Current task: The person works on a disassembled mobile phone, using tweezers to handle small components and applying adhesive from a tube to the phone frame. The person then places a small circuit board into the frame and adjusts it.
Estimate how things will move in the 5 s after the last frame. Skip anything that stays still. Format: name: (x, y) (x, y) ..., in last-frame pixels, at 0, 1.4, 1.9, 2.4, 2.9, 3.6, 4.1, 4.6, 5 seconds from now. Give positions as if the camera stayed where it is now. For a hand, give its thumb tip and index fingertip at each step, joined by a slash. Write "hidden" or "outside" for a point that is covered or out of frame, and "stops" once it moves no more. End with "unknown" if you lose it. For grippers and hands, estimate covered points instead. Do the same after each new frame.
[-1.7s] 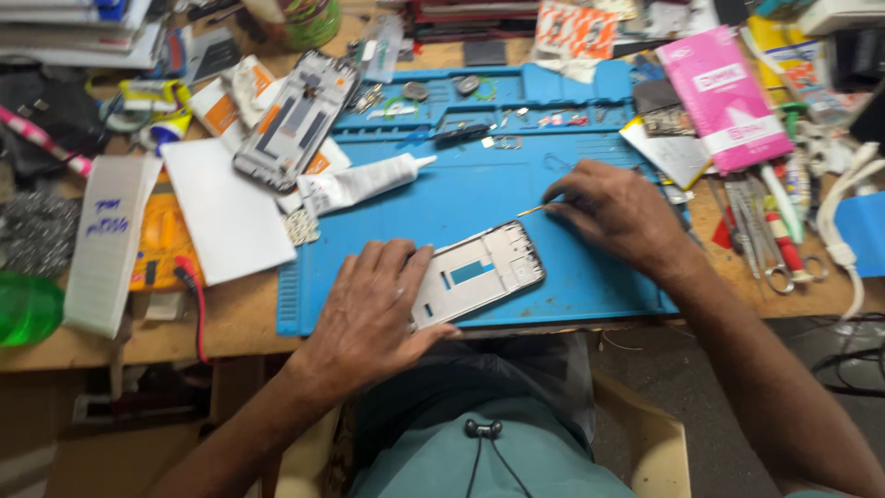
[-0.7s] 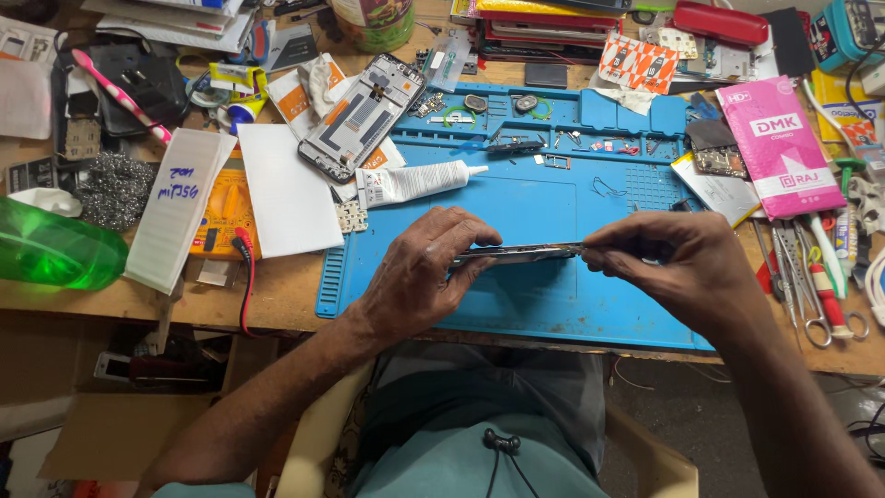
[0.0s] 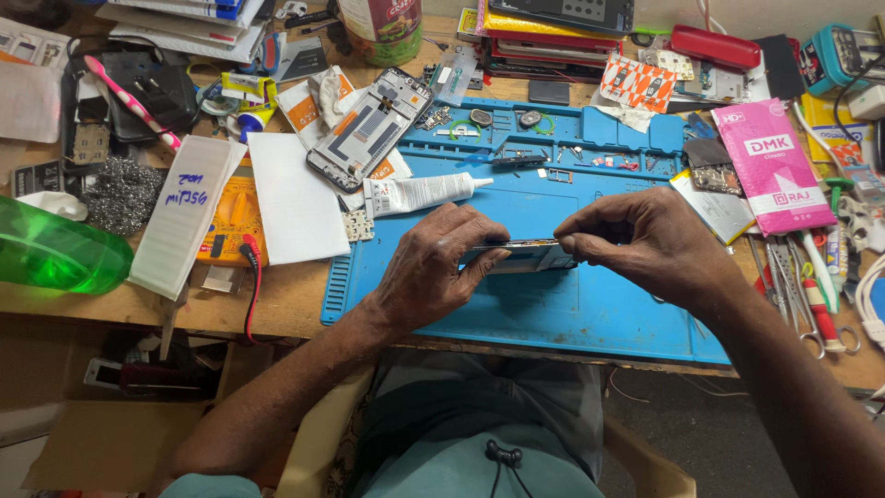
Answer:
left hand: (504, 260)/(502, 240) (490, 257)/(522, 246) (484, 262)/(524, 254) (483, 264)/(536, 253) (494, 262)/(542, 252) (498, 260)/(520, 242) (497, 258)/(518, 244) (494, 260)/(515, 246) (498, 259)/(527, 238)
right hand: (572, 249)/(560, 236) (566, 241)/(565, 226) (568, 268)/(559, 248) (570, 260)/(567, 243) (565, 248)/(562, 239) (564, 249)/(553, 238) (549, 248)/(545, 237) (546, 250)/(541, 239) (555, 240)/(550, 230)

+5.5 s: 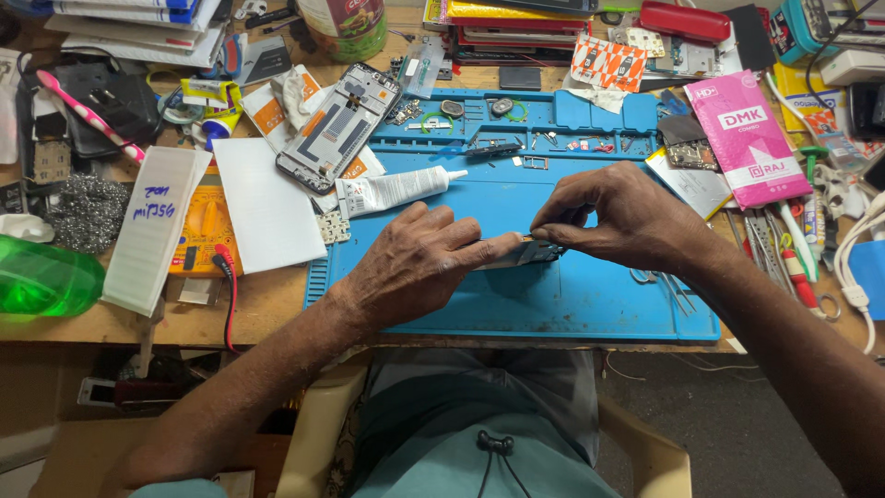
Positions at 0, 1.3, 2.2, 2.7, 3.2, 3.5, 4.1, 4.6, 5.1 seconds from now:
silver phone mid-frame: (501, 255) (504, 261) (504, 264) (510, 261) (510, 262) (511, 260) (476, 266) (491, 262) (487, 259)
left hand: (466, 259)/(513, 239) (475, 259)/(509, 245) (471, 262)/(513, 251) (473, 263)/(514, 250) (471, 262)/(522, 249) (478, 259)/(531, 243) (460, 250)/(489, 231) (494, 293)/(500, 228) (495, 307)/(490, 222)
right hand: (545, 240)/(541, 229) (536, 247)/(533, 237) (538, 249)/(532, 239) (555, 236)/(544, 225) (550, 249)/(545, 238) (553, 241)/(547, 231) (625, 244)/(625, 225) (672, 261)/(674, 241) (665, 257)/(661, 227)

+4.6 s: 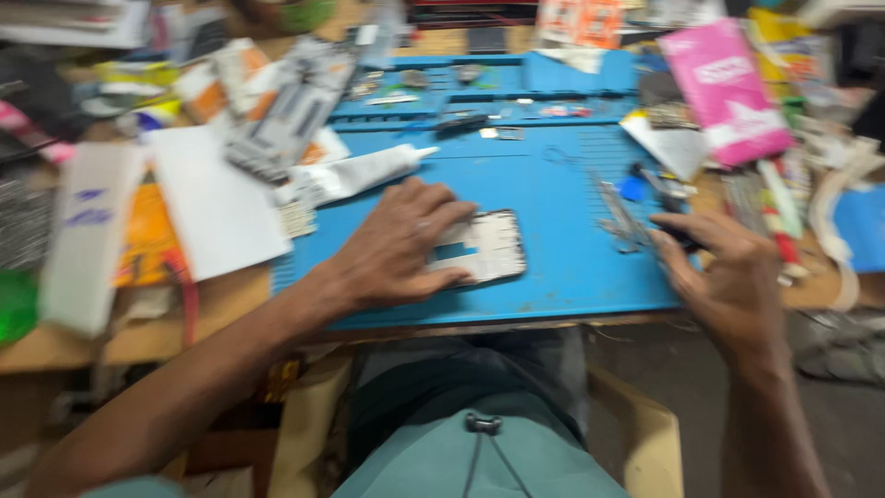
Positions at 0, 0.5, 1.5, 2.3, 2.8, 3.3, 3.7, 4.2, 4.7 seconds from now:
silver phone mid-frame: (463, 249) (459, 245) (440, 244) (441, 246) (443, 247) (439, 253) stops
metal tweezers: (625, 214) (625, 214) (531, 184) (529, 188) (529, 192) (521, 206) (522, 208) (535, 200) (523, 209)
left hand: (468, 282)/(470, 210) (470, 297)/(459, 205) (460, 295)/(454, 207) (457, 295)/(461, 217) (461, 285)/(460, 215) (454, 202)/(458, 200) (457, 209)/(458, 205) stops
right hand: (654, 234)/(655, 212) (646, 229)/(641, 198) (502, 202)/(527, 176) (500, 208)/(522, 180) (501, 209)/(521, 184) (494, 217)/(514, 196) (495, 218)/(515, 197) (502, 213)/(527, 193) (495, 217)/(515, 197)

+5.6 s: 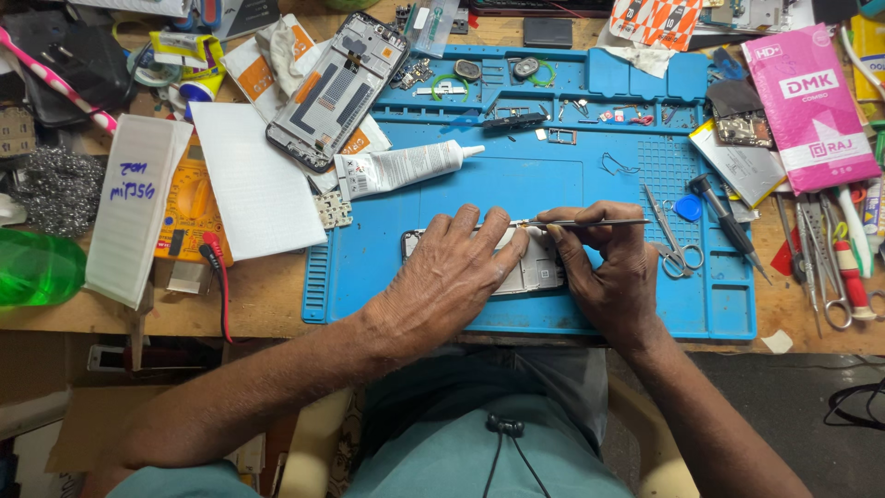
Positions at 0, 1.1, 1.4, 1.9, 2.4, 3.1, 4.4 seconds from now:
silver phone mid-frame: (487, 260) (487, 259) (486, 258) (485, 257) (490, 259) (496, 263) (504, 282)
metal tweezers: (590, 223) (594, 219) (592, 220) (584, 223) (642, 204) (651, 215) (651, 215)
left hand: (489, 264)/(513, 232) (487, 266)/(517, 224) (479, 271)/(513, 230) (478, 272)/(510, 228) (486, 263)/(517, 230) (500, 308)/(497, 226) (494, 320)/(503, 245)
right hand: (554, 228)/(583, 215) (557, 226)/(584, 210) (556, 227)/(585, 214) (550, 228)/(578, 215) (598, 214)/(631, 189) (547, 268)/(540, 234) (563, 267)/(557, 221)

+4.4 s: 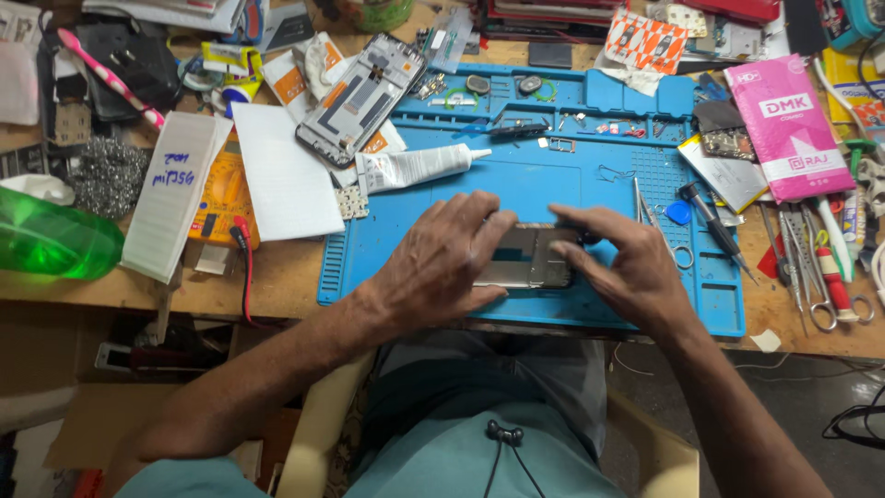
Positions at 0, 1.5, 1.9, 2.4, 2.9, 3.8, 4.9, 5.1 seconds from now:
silver phone mid-frame: (506, 257) (536, 264) (535, 265) (537, 264) (534, 266) (532, 263) (518, 267) (515, 268)
metal tweezers: (637, 202) (637, 202) (640, 222) (732, 216) (665, 257) (663, 254) (652, 261) (648, 262)
left hand: (496, 292)/(506, 221) (506, 268)/(543, 258) (505, 267)/(544, 258) (506, 269)/(550, 257) (505, 270)/(549, 258) (507, 265)/(545, 256) (509, 270)/(526, 259) (506, 271)/(525, 262)
right hand: (560, 246)/(554, 205) (616, 228)/(616, 215) (643, 244)/(641, 196) (717, 226)/(743, 203) (603, 264)/(652, 249) (599, 261)/(643, 247) (583, 265)/(626, 251) (582, 265)/(625, 251)

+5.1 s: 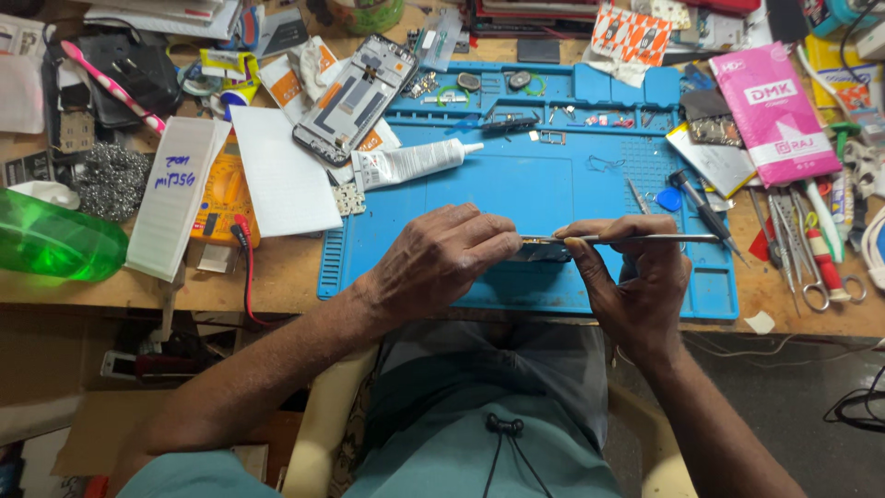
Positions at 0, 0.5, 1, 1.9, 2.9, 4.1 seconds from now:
metal tweezers: (633, 238) (624, 238) (614, 236) (610, 236) (619, 237) (645, 221)
left hand: (498, 254)/(515, 244) (493, 256)/(516, 246) (489, 250)/(504, 243) (482, 245)/(504, 235) (487, 247)/(524, 238) (487, 253)/(528, 240)
right hand: (572, 247)/(611, 230) (558, 249)/(597, 230) (556, 246)/(594, 227) (553, 245)/(592, 228) (562, 245)/(598, 230) (587, 233)/(628, 219)

